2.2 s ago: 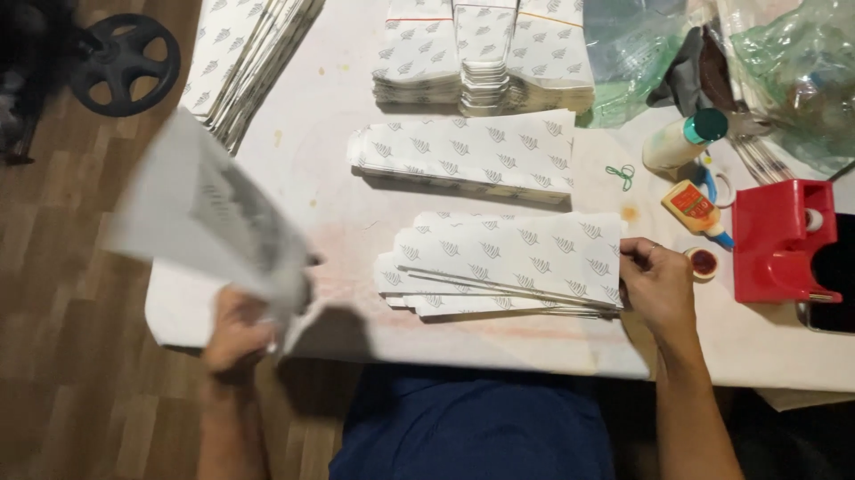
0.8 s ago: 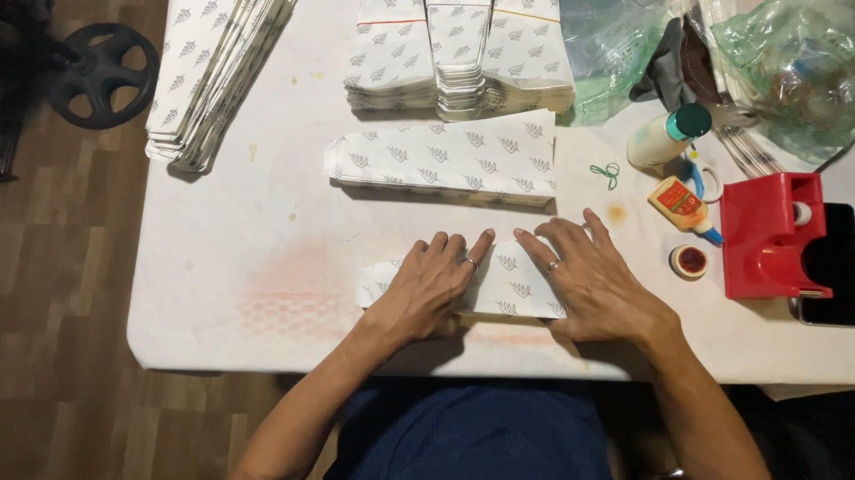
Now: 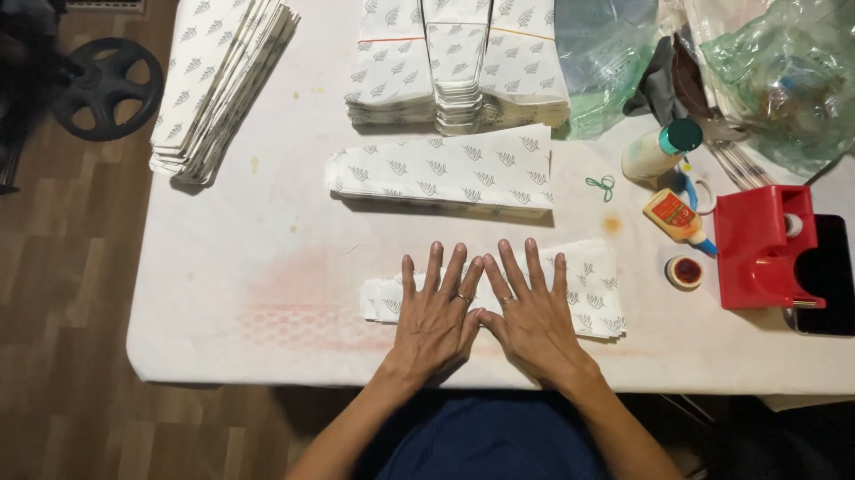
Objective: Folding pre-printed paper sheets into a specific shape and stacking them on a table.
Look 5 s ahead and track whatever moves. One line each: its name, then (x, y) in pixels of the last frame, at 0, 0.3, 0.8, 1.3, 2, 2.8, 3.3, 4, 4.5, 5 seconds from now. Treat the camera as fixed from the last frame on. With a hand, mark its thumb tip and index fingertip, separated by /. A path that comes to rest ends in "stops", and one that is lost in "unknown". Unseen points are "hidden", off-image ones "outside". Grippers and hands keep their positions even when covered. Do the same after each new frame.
stack of folded printed paper sleeves: (494, 289) (493, 290) (481, 296) (466, 307) (468, 298) stops
bunch of nested printed paper sleeves: hidden hidden hidden hidden hidden (210, 41) (190, 81) (471, 311) (470, 321) (260, 330)
left hand: (482, 311)/(482, 259) (455, 308)/(452, 258) (395, 309)/(362, 272) (469, 342)/(463, 281) (494, 335)/(471, 264) (239, 91)/(192, 91) (188, 127)/(123, 53) (393, 364)/(415, 295) (393, 372)/(410, 304) (201, 414)/(187, 343)
right hand: (476, 312)/(483, 258) (534, 300)/(550, 249) (568, 295)/(614, 249) (493, 365)/(485, 268) (495, 317)/(488, 265) (597, 313)/(577, 253) (598, 281)/(599, 236) (541, 299)/(550, 270) (552, 299)/(553, 284) (615, 284)/(619, 273)

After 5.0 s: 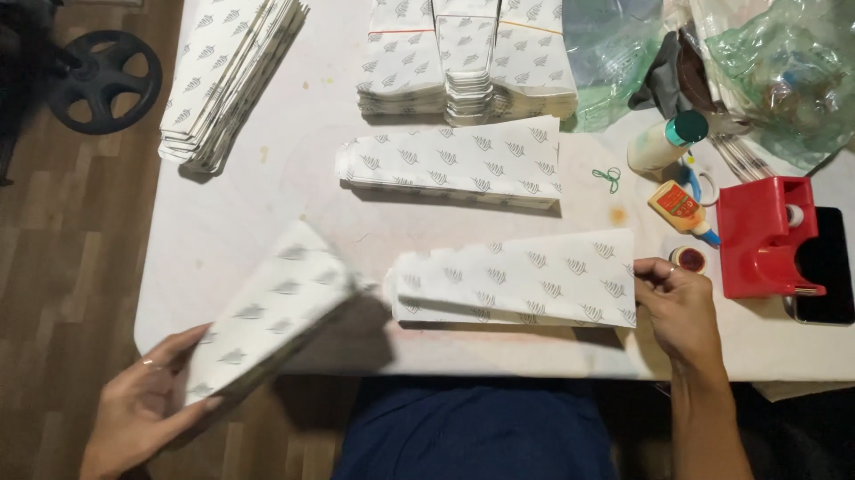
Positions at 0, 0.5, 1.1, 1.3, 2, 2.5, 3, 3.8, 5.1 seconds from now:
bunch of nested printed paper sleeves: (274, 320) (470, 335) (417, 348) (282, 339) (443, 347) (408, 351) (298, 343) (270, 328) (266, 350)
folded printed paper sleeve: (521, 280) (499, 265) (499, 265) hidden hidden hidden hidden hidden hidden
folded printed paper sleeve: hidden hidden (563, 318) (512, 282) (500, 267) (500, 267) hidden hidden hidden
folded printed paper sleeve: hidden hidden hidden hidden (553, 333) (539, 327) (513, 283) hidden hidden
left hand: (217, 403)/(203, 332) (393, 388)/(411, 319) (332, 405)/(343, 343) (210, 428)/(204, 364) (372, 393)/(385, 328) (338, 400)/(351, 346) (218, 436)/(214, 367) (215, 414)/(199, 346) (205, 451)/(195, 374)
right hand: (624, 277)/(627, 266) (549, 328)/(553, 298) (588, 306)/(590, 285) (619, 277)/(618, 264) (541, 326)/(541, 303) (567, 297)/(568, 290) (646, 257)/(642, 237) (637, 274)/(631, 271) (642, 264)/(640, 248)

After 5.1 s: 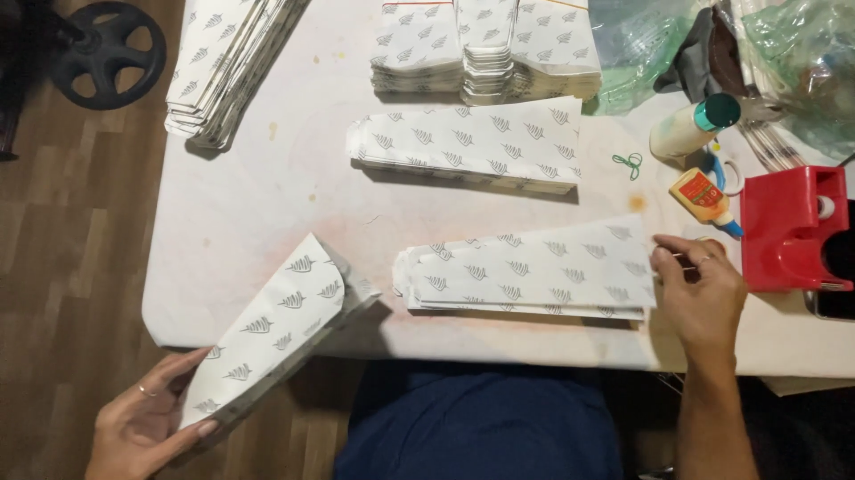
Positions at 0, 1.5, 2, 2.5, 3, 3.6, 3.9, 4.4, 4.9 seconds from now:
stack of folded printed paper sleeves: (518, 287) (518, 287) (518, 287) (518, 287) (518, 287) (529, 271) (523, 271) (512, 263) (512, 263)
bunch of nested printed paper sleeves: (274, 331) (415, 341) (461, 335) (244, 315) (558, 268) hidden hidden hidden hidden
folded printed paper sleeve: hidden hidden (573, 323) (547, 272) hidden hidden hidden hidden hidden
left hand: (214, 429)/(203, 353) (339, 401)/(351, 333) (390, 386)/(402, 317) (192, 415)/(182, 350) (481, 318)/(492, 244) (471, 305)/(497, 227) (478, 322)/(498, 234) (497, 292)/(499, 241) (253, 37)/(205, 29)
right hand: (660, 252)/(658, 236) (572, 302)/(572, 293) (563, 308)/(553, 302) (644, 263)/(647, 252) (700, 247)/(672, 246) (583, 311)/(551, 224) (560, 322)/(548, 230) (574, 283)/(576, 238) (602, 302)/(613, 243)

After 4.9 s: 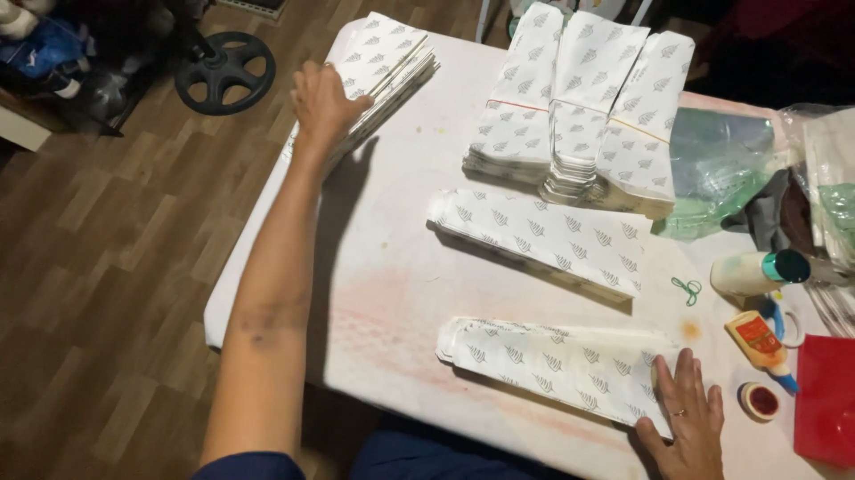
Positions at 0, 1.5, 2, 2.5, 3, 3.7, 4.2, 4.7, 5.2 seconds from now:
bunch of nested printed paper sleeves: (363, 73) (540, 360) (528, 378) (356, 347) (512, 405) (310, 349) (501, 411) (502, 411) (327, 358)
folded printed paper sleeve: hidden hidden (636, 381) (574, 355) (574, 355) hidden hidden hidden hidden
left hand: (373, 100)/(337, 85) (469, 392)/(490, 346) (451, 417)/(473, 356) (288, 412)/(301, 348) (440, 445)/(463, 380) (249, 420)/(256, 348) (423, 445)/(449, 382) (428, 453)/(450, 385) (269, 424)/(273, 354)
right hand: (638, 418)/(659, 361) (638, 379)/(644, 358) (631, 400)/(644, 374) (704, 391)/(710, 377) (598, 411)/(596, 398) (696, 393)/(706, 384) (576, 412)/(579, 398) (582, 412)/(584, 398) (694, 395)/(689, 385)

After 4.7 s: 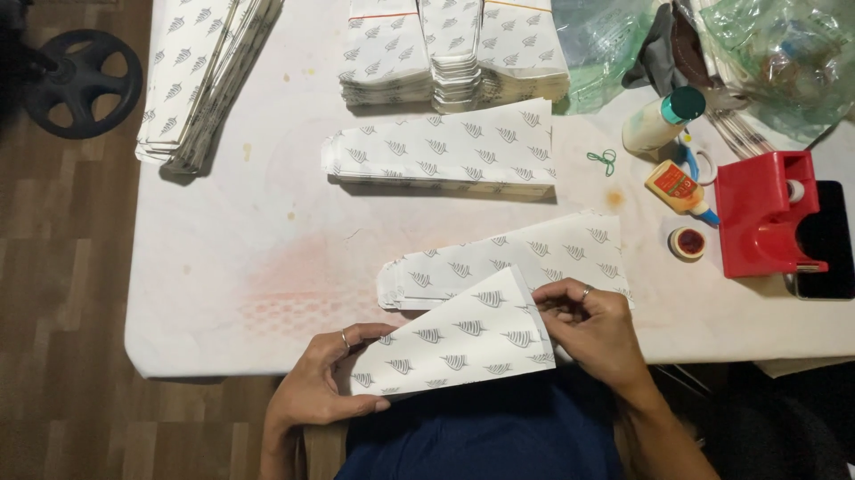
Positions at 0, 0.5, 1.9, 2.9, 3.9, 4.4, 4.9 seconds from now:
bunch of nested printed paper sleeves: (454, 340) (274, 350) (283, 356) (456, 350) (442, 347) (451, 345) (456, 346)
left hand: (390, 405)/(394, 334) (233, 433)/(214, 367) (231, 448)/(214, 380) (377, 418)/(383, 342) stops
right hand: (532, 314)/(531, 300) (630, 261)/(624, 254) (634, 261)/(634, 247) (543, 309)/(535, 287) (519, 318)/(522, 308) (528, 313)/(526, 297) (542, 301)/(541, 298)

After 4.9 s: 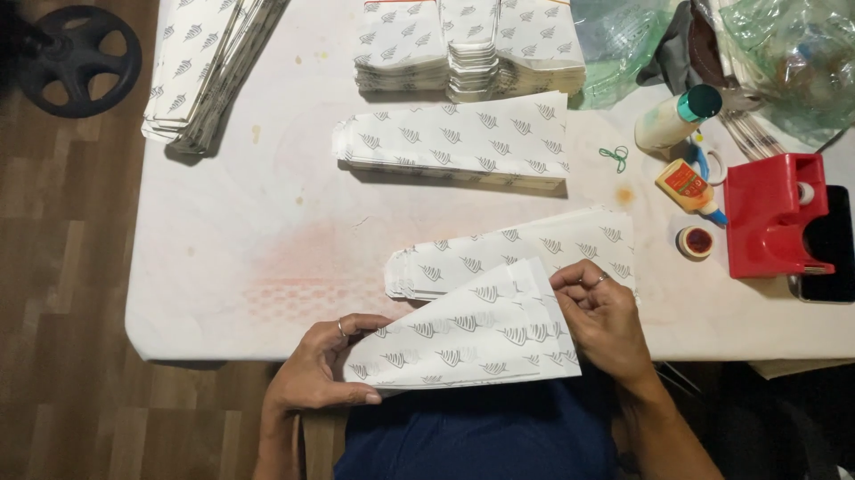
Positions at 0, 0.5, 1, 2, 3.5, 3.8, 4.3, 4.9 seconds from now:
bunch of nested printed paper sleeves: (465, 336) (447, 337) (323, 324) (322, 287) hidden hidden hidden hidden
bunch of nested printed paper sleeves: hidden hidden hidden hidden hidden hidden (194, 10) (170, 24)
folded printed paper sleeve: hidden (561, 314) (519, 261) hidden hidden hidden hidden hidden
left hand: (381, 401)/(390, 325) (374, 395)/(380, 328) (263, 419)/(250, 348) (279, 363)/(276, 279) (510, 293)/(497, 230) (493, 286)/(488, 230) (234, 54)/(165, 45) (158, 52)/(124, 37)
right hand: (551, 295)/(551, 291) (573, 284)/(575, 272) (662, 247)/(658, 235) (641, 248)/(632, 241) (515, 293)/(504, 239) (568, 272)/(572, 226) (610, 292)/(608, 229) (628, 267)/(624, 216)

